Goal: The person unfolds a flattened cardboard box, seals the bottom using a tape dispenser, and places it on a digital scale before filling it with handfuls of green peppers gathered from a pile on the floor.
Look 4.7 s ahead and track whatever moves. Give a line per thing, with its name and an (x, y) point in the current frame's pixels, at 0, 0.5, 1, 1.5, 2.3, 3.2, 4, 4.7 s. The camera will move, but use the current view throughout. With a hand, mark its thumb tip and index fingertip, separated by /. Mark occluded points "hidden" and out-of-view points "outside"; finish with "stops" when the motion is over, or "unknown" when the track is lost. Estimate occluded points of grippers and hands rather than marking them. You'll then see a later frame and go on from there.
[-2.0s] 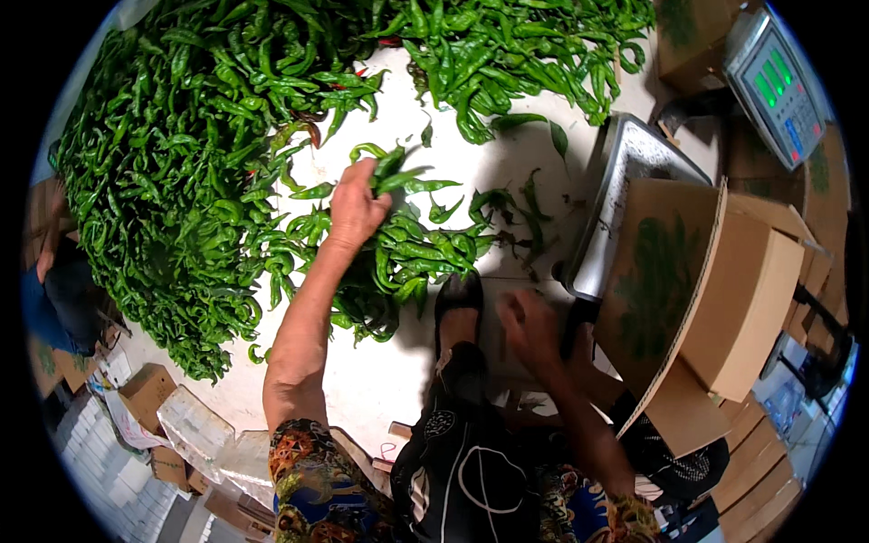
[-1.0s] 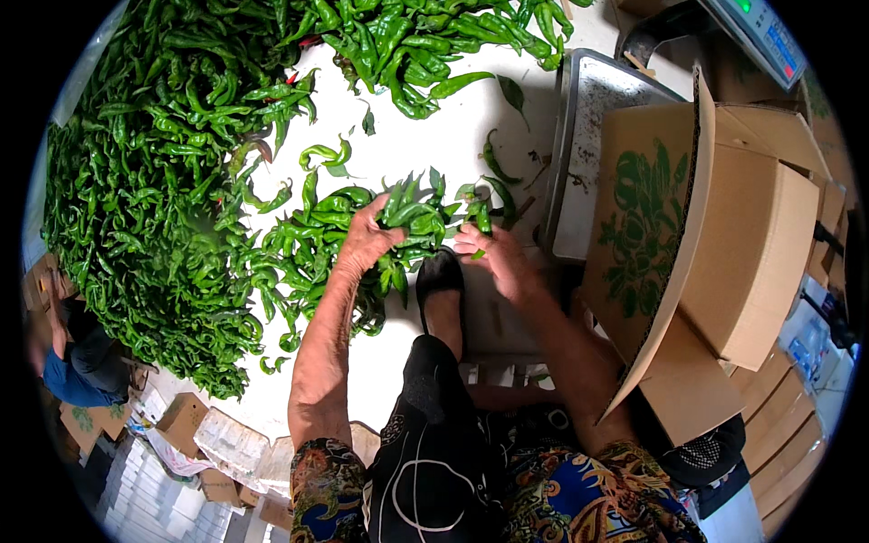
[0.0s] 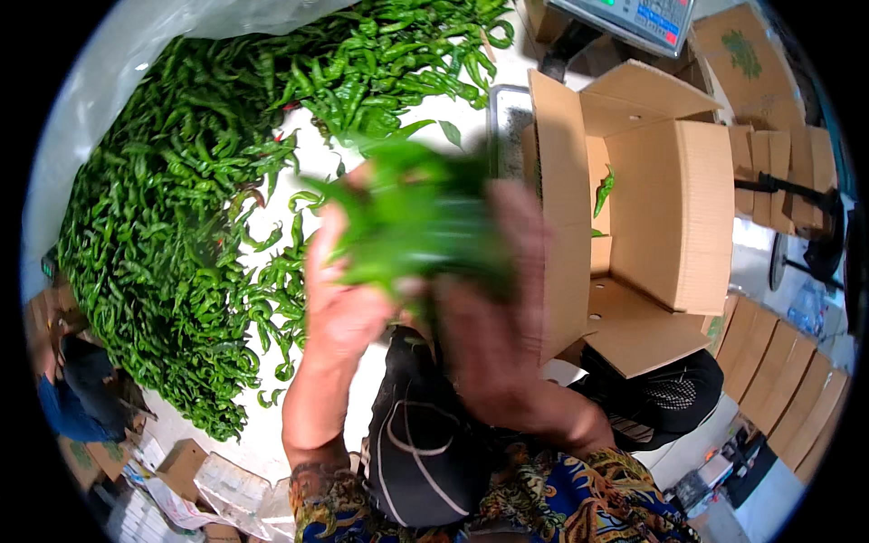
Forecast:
handful of green peppers: (414, 217) (571, 242) hidden hidden hidden hidden hidden hidden
handful of green peppers: hidden (316, 272) (316, 272) (309, 259) (273, 244) (316, 264) (673, 221) hidden
left hand: (423, 274)/(392, 177) (407, 237)/(391, 198) (305, 289)/(289, 250) (294, 251)/(281, 238) (304, 257)/(294, 241) (336, 289)/(317, 271) (646, 290)/(639, 218) (354, 334)/(335, 322)
right hand: (445, 283)/(478, 202) (616, 386)/(641, 336) (397, 305)/(386, 270) (376, 278)/(371, 265) (399, 257)/(398, 242) (339, 267)/(345, 251) (699, 235)/(717, 209) (407, 286)/(409, 275)

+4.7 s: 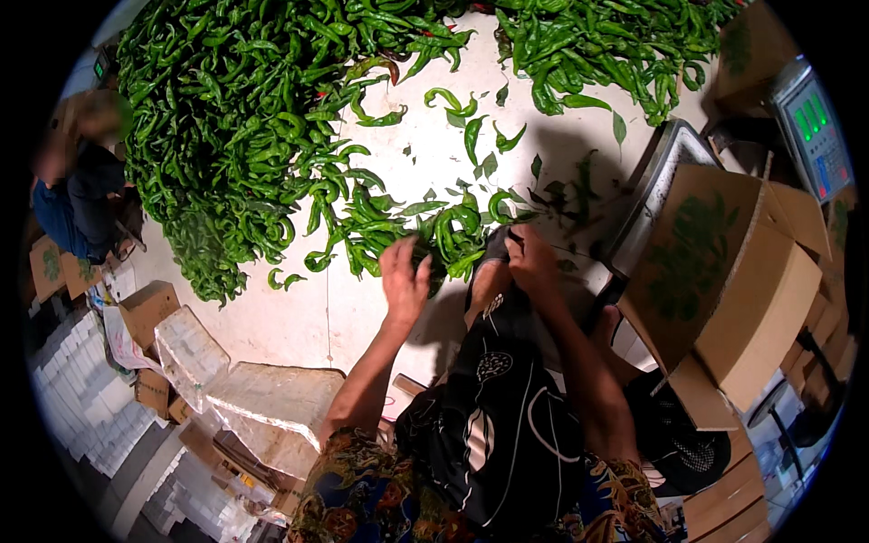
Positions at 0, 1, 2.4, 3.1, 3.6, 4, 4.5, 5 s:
handful of green peppers: (448, 233) (428, 211) (431, 209) (442, 207) (832, 314) (775, 367) hidden hidden
handful of green peppers: hidden hidden hidden hidden hidden (427, 266) (427, 266) (434, 248)
left hand: (426, 259)/(413, 237) (403, 196)/(356, 191) (420, 230)/(399, 192) (424, 234)/(424, 202) (665, 259)/(705, 184) (723, 332)/(767, 299) (406, 290)/(380, 279) (403, 230)/(389, 224)
right hand: (511, 242)/(517, 231) (465, 223)/(485, 204) (445, 229)/(450, 206) (444, 230)/(440, 207) (709, 319)/(738, 247) (755, 381)/(775, 361) (531, 288)/(529, 278) (461, 268)/(468, 257)

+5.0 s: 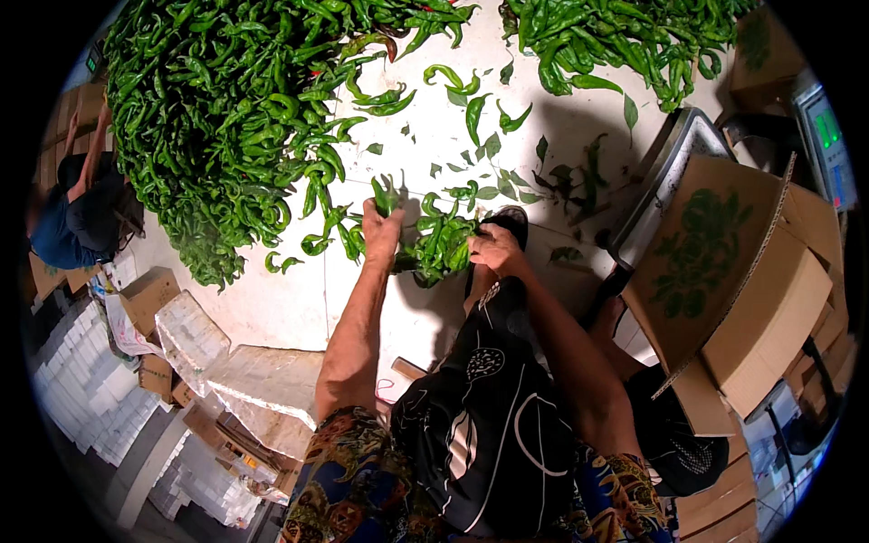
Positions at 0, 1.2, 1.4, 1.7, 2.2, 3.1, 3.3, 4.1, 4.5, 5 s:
handful of green peppers: (432, 233) (453, 210) (521, 189) (709, 276) (763, 323) hidden hidden hidden hidden hidden
small handful of green peppers: hidden hidden (441, 293) (441, 293) (441, 293) (429, 275) (434, 287) (522, 221) (534, 229) (529, 233)
handful of long green peppers: hidden hidden hidden hidden hidden (305, 208) (305, 208) (311, 190) (306, 200) (346, 146)
left hand: (400, 213)/(386, 206) (449, 213)/(453, 179) (499, 194)/(517, 176) (680, 245)/(687, 197) (771, 270)/(763, 224) (433, 283)/(413, 264) (442, 287)/(427, 268) (335, 200)/(301, 200) (331, 214)/(324, 210) (343, 176)/(336, 155)
right hand: (460, 252)/(468, 240) (491, 180)/(468, 182) (574, 149)/(532, 156) (770, 275)/(727, 246) (773, 382)/(792, 363) (534, 286)/(529, 282) (507, 272)/(504, 264) (513, 234)/(513, 232) (531, 257)/(520, 240) (512, 246)/(515, 239)

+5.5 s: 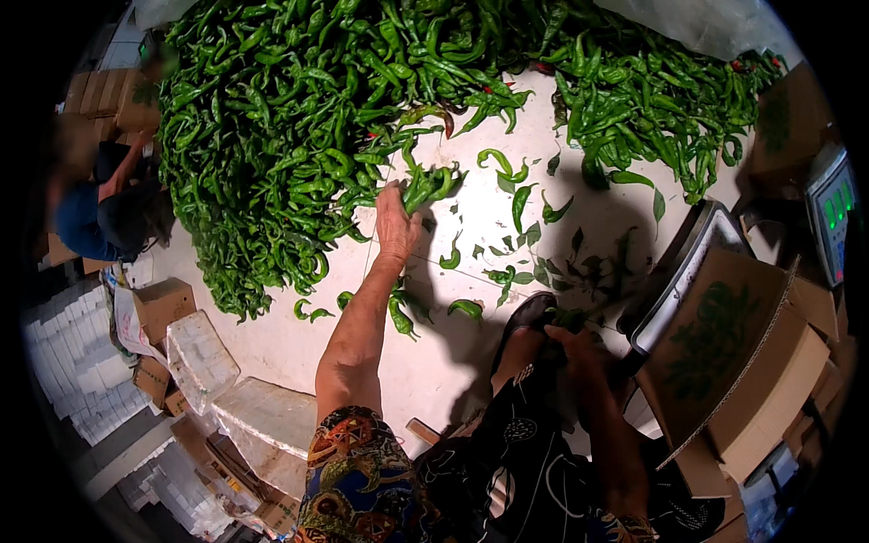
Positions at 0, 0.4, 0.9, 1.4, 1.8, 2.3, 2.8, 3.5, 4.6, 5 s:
small handful of green peppers: (570, 320) (567, 319) (561, 282) hidden hidden hidden hidden hidden hidden hidden
handful of long green peppers: (426, 186) (465, 172) (538, 245) hidden hidden hidden hidden hidden hidden hidden
few curled green peppers: (505, 168) (505, 168) (505, 168) (505, 168) (505, 168) (505, 168) (505, 168) (542, 230) (561, 336) (578, 336)
small bunch of green peppers: (403, 310) (403, 310) (403, 310) (403, 310) (403, 310) (403, 310) (403, 310) (403, 310) (405, 297) (436, 314)
left hand: (412, 215)/(401, 184) (436, 201)/(439, 165) (510, 264)/(505, 244) unknown
right hand: (552, 330)/(552, 328) (551, 326)/(551, 324) (542, 284)/(536, 275) (807, 435)/(805, 400) (752, 490)/(751, 483) (628, 476)/(645, 463) (577, 447)/(595, 427) (567, 323)/(564, 305) (552, 337)/(548, 323) (563, 349)/(566, 332)

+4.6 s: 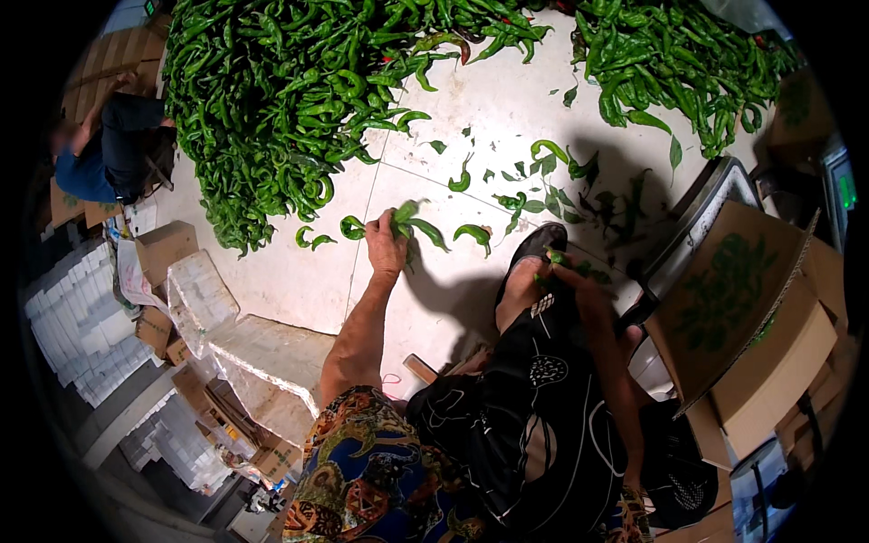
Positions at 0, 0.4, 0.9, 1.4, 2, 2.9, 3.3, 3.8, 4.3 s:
few curled green peppers: (570, 267) (588, 267) (742, 480) hidden hidden hidden hidden hidden hidden
small bunch of green peppers: (410, 224) (440, 241) (615, 158) hidden hidden hidden hidden hidden hidden
bunch of pepper scraps and leaves: (540, 190) (540, 190) (540, 190) (540, 190) (540, 190) (540, 190) (540, 190) (504, 226) (497, 224)
left hand: (408, 236)/(389, 209) (425, 249)/(429, 222) (627, 169)/(622, 137) (743, 275)/(759, 243) (612, 239)/(632, 233) (430, 191)/(427, 176) (466, 148)/(459, 136) (484, 219)/(475, 183) (487, 249)/(448, 205)
right hand: (560, 270)/(557, 256) (571, 283)/(574, 267) (727, 418)/(762, 405) (712, 454)/(735, 446) (580, 305)/(608, 301) (569, 253)/(571, 248) (574, 256)/(578, 250) (559, 243)/(573, 219) (542, 244)/(549, 203)

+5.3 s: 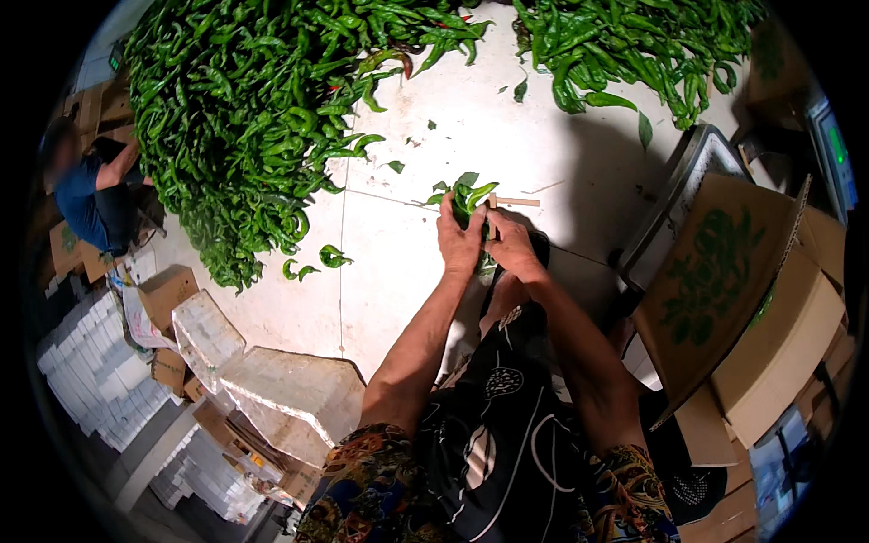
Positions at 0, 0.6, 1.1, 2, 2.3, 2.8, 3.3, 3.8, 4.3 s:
bunch of pepper scraps and leaves: (470, 208) (443, 251) (279, 422) (312, 422) (312, 422) (312, 422) (312, 422) (312, 422) hidden
small clump of green leaves: hidden (502, 196) (502, 196) (496, 212) (509, 234) (316, 295) hidden hidden hidden
large handful of green peppers: hidden hidden hidden hidden hidden (264, 234) (264, 234) (264, 234) (291, 153)
left hand: (481, 212)/(454, 194) (435, 241)/(438, 232) (270, 415)/(276, 405) (485, 255)/(493, 204) (490, 252)/(499, 244) (306, 326)/(300, 316) (273, 386)/(272, 384) (266, 249)/(265, 250) (352, 159)/(313, 158)
right hand: (488, 240)/(481, 208) (457, 295)/(440, 259) unknown

